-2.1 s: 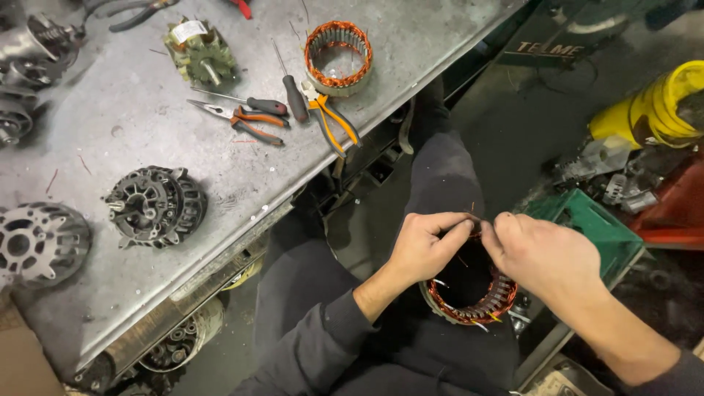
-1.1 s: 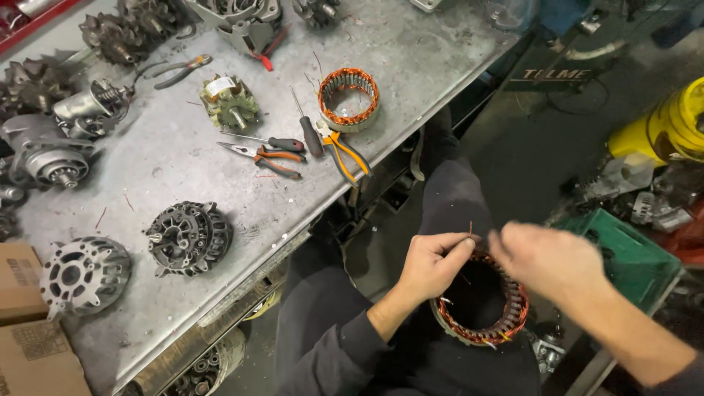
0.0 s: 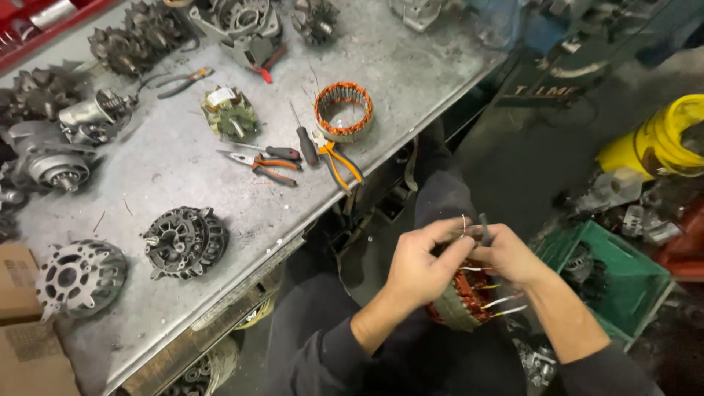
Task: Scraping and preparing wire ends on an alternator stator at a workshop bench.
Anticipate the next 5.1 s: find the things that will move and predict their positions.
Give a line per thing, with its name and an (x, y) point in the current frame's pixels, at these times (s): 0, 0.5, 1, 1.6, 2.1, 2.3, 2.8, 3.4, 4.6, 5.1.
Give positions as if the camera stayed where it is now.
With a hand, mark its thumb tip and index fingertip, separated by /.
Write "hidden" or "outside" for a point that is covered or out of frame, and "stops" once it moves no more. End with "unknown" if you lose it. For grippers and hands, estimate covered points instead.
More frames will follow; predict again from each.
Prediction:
copper-wound stator with sleeved wire leads: (462, 297) (445, 284) (446, 283) (447, 291) (457, 292) (460, 295) (463, 293) stops
grey scraping knife: (484, 231) (500, 241) (485, 225) (481, 231) (489, 226) (486, 236) (500, 221) (491, 227) (488, 230) (494, 228)
left hand: (467, 243)/(468, 224) (459, 235)/(466, 216) (460, 228)/(464, 220) (460, 236)/(462, 227) (465, 237)/(468, 228) (468, 239)/(471, 230) stops
right hand: (463, 251)/(454, 246) (484, 258)/(483, 239) (483, 231)/(487, 211) (483, 229)/(514, 238) (489, 238)/(522, 244) (483, 239)/(521, 247) (493, 235)/(525, 242) (490, 225)/(521, 235) (481, 240)/(511, 247) (489, 242)/(516, 245)

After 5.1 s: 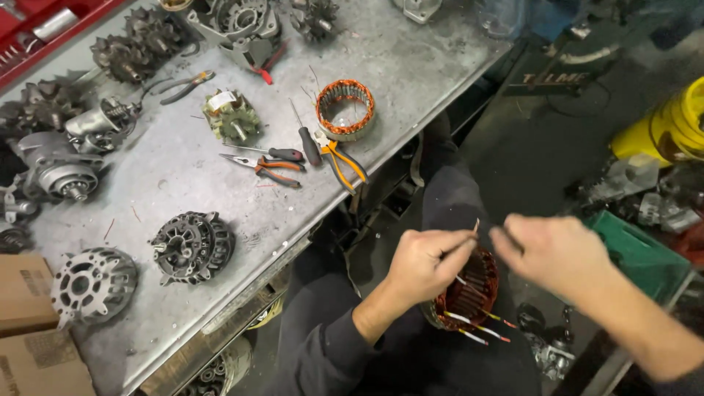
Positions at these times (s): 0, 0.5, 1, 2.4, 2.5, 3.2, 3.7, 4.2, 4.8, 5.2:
copper-wound stator with sleeved wire leads: (463, 291) (463, 292) (465, 292) (478, 303) (479, 302) (463, 297) (452, 290) stops
grey scraping knife: (496, 228) (497, 219) (498, 214) (521, 232) (522, 234) (503, 219) (515, 217) (498, 233) (498, 223) (513, 221)
left hand: (470, 245)/(473, 236) (470, 243)/(473, 233) (474, 248)/(477, 239) (491, 255)/(493, 247) (488, 253)/(490, 246) (473, 255)/(476, 246) (463, 238)/(469, 223) (456, 229)/(465, 227) (454, 232)/(462, 234) (455, 236)/(463, 238)
right hand: (491, 242)/(519, 244) (489, 234)/(523, 241) (496, 235)/(527, 242) (510, 247)/(545, 257) (517, 234)/(551, 248) (497, 227)/(525, 235) (519, 231)/(526, 217) (496, 239)/(505, 229) (489, 233)/(519, 236) (502, 214)/(530, 226)

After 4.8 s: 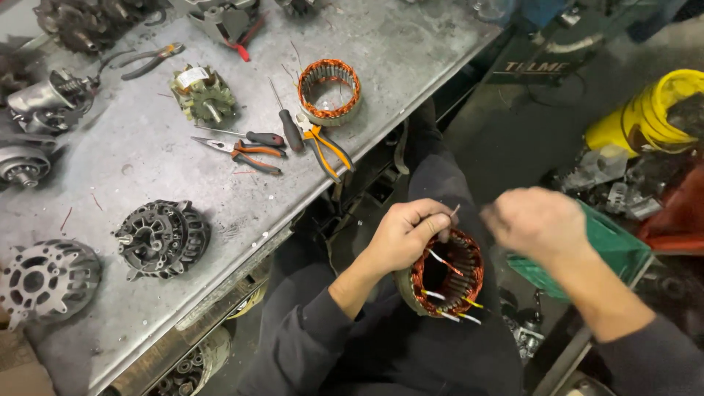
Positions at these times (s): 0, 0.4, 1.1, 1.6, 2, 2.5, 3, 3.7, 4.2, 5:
copper-wound stator with sleeved wire leads: (442, 274) (445, 278) (448, 277) (462, 287) (463, 288) (467, 281) (459, 278) (445, 271) (455, 280) (436, 277)
grey scraping knife: (489, 211) (505, 210) (500, 185) (507, 199) (496, 221) (507, 211) (491, 193) (482, 241) (517, 276) (482, 292)
left hand: (446, 221)/(454, 222) (447, 224)/(455, 227) (451, 224)/(458, 224) (462, 231)/(466, 225) (467, 233)/(468, 227) (468, 232)/(470, 222) (459, 226)/(460, 220) (462, 235)/(462, 221) (475, 230)/(486, 216) (427, 218)/(440, 211)
right hand: (481, 221)/(511, 224) (494, 203)/(522, 214) (493, 196)/(528, 211) (500, 208)/(536, 225) (489, 228)/(523, 238) (495, 227)/(535, 236) (487, 213)/(521, 220) (460, 264)/(467, 250) (488, 278)/(500, 297) (467, 294)/(491, 314)

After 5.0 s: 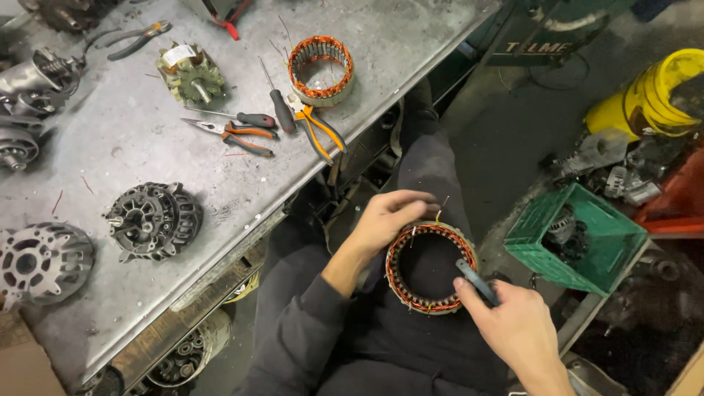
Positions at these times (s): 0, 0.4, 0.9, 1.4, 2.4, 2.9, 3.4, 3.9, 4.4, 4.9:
copper-wound stator with sleeved wire leads: (430, 267) (436, 269) (450, 247) (431, 244) (423, 285) (398, 282) (413, 250) (412, 253) (418, 259) (426, 253)
grey scraping knife: (476, 283) (486, 288) (461, 272) (516, 269) (499, 270) (486, 256) (519, 221) (547, 220) (513, 229) (524, 217)
left hand: (422, 209)/(434, 201) (373, 242)/(410, 224) (440, 256)/(432, 244) (454, 273)/(441, 255) (447, 266)/(420, 248) (431, 250)/(413, 255) (480, 252)/(476, 246) (472, 251)/(470, 250) (477, 261)/(474, 256) (478, 218)/(476, 213)
right hand: (461, 285)/(485, 305) (442, 322)/(474, 234) (430, 277)/(489, 239) (480, 277)/(480, 253) (479, 267)/(470, 262) (454, 263)/(452, 251) (520, 231)/(517, 221) (528, 225)/(554, 253) (502, 235)/(510, 242) (519, 222)/(509, 217)

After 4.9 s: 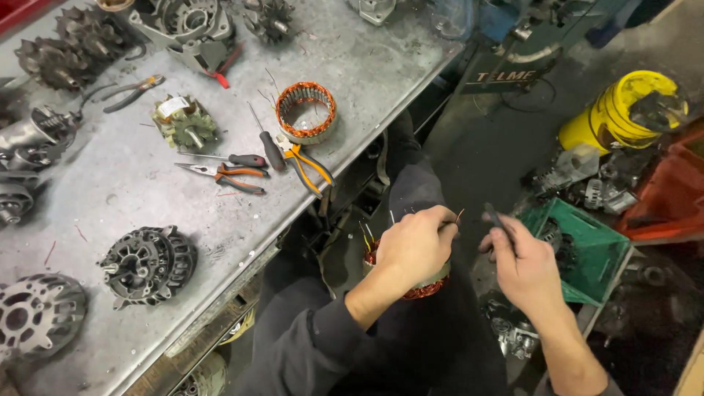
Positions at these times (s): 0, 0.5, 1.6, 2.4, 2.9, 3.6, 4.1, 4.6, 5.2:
copper-wound stator with sleeved wire leads: (409, 266) (401, 268) (399, 265) (396, 266) (393, 267) (386, 267) (396, 253) (377, 250) (375, 245)
grey scraping knife: (499, 225) (490, 224) (505, 238) (510, 237) (505, 237) (483, 233) (449, 210) (432, 207) (435, 191)
left hand: (454, 228)/(454, 224) (448, 229)/(449, 226) (467, 263)/(464, 260) (463, 263)/(460, 262) (459, 258)/(455, 260) (461, 243)/(447, 251) (422, 218)/(419, 214) (403, 214)/(405, 218) (398, 211)/(400, 211)
right hand: (495, 230)/(486, 226) (485, 216)/(501, 226) (491, 248)/(515, 268) (493, 246)/(518, 269) (489, 239)/(514, 261) (471, 236)/(494, 249) (439, 214)/(460, 227) (422, 211)/(443, 220) (424, 194)/(446, 205)

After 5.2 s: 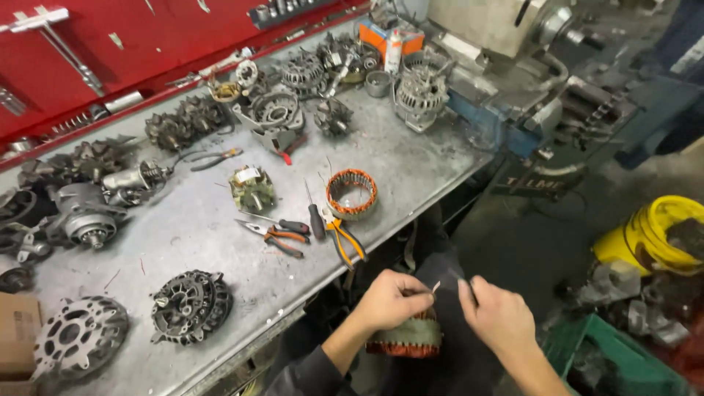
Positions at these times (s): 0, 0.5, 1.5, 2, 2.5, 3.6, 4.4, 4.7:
copper-wound stator with sleeved wire leads: (405, 330) (406, 335) (423, 358) (427, 354) (421, 371) (401, 356) (401, 362) (402, 363)
grey scraping knife: (468, 285) (466, 290) hidden hidden (490, 297) (456, 303) (449, 310) (456, 304)
left hand: (430, 300)/(432, 300) (431, 302)/(432, 300) (459, 271)/(448, 303) (430, 306)/(434, 303) (451, 320)/(454, 314) (422, 318)/(429, 323) (422, 330)/(429, 333) (423, 328)/(431, 332)
right hand: (457, 286)/(477, 301) (457, 288)/(476, 303) outside/(470, 346) outside/(447, 364) (467, 308)/(471, 299) (447, 310)/(473, 317) stops

